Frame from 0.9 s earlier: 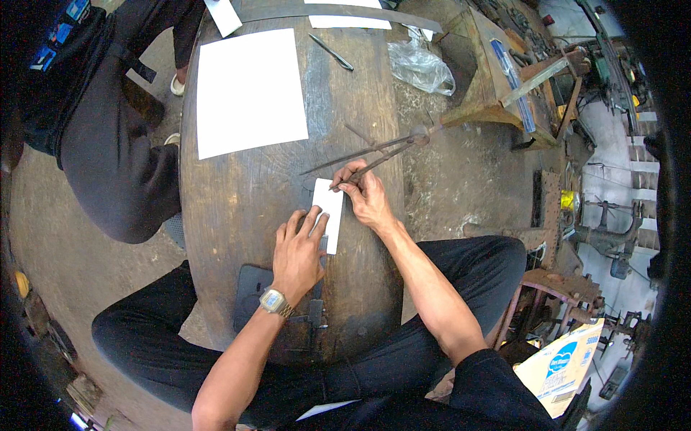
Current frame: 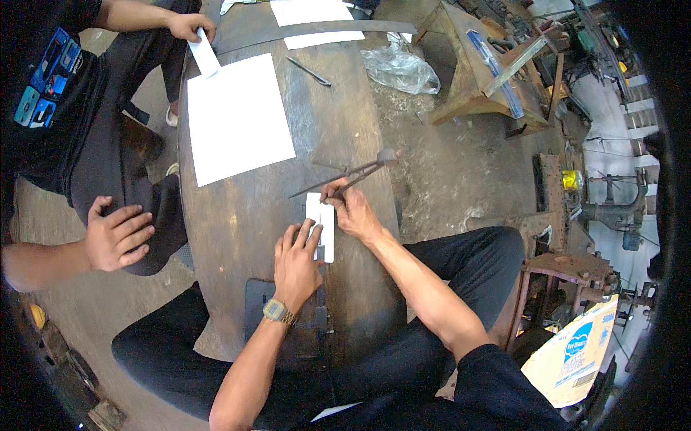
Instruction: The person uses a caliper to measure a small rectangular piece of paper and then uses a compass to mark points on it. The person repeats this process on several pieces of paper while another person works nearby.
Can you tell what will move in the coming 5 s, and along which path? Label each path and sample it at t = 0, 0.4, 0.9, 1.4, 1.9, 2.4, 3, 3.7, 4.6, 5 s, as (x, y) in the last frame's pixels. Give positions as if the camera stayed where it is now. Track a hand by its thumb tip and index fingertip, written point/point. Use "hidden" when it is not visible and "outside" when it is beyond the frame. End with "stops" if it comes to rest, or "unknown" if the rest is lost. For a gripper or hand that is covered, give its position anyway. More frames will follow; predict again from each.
rusty metal compass: (356, 175) (363, 194) (368, 203) (370, 184) (374, 164) (373, 171) (375, 169) (361, 186) (360, 176) (369, 180)
steel vernier caliper: (322, 287) (320, 282) (318, 289) (319, 294) (321, 294) (321, 295) (322, 297) (319, 309) (315, 313) (315, 313)
left hand: (315, 262)/(318, 228) (312, 265)/(318, 230) (311, 268)/(318, 232) (310, 267)/(317, 230) (312, 265)/(319, 227) (312, 265)/(319, 228) (312, 266)/(319, 229) (302, 281)/(311, 240) (360, 182)/(373, 175) (359, 177)/(368, 170)
right hand: (331, 199)/(330, 192) (332, 206)/(328, 197) (330, 210)/(325, 202) (330, 204)/(328, 195) (331, 198)/(335, 191) (331, 200)/(335, 193) (332, 198)/(335, 193) (329, 201)/(325, 192) (316, 210)/(316, 186) (324, 203)/(317, 191)

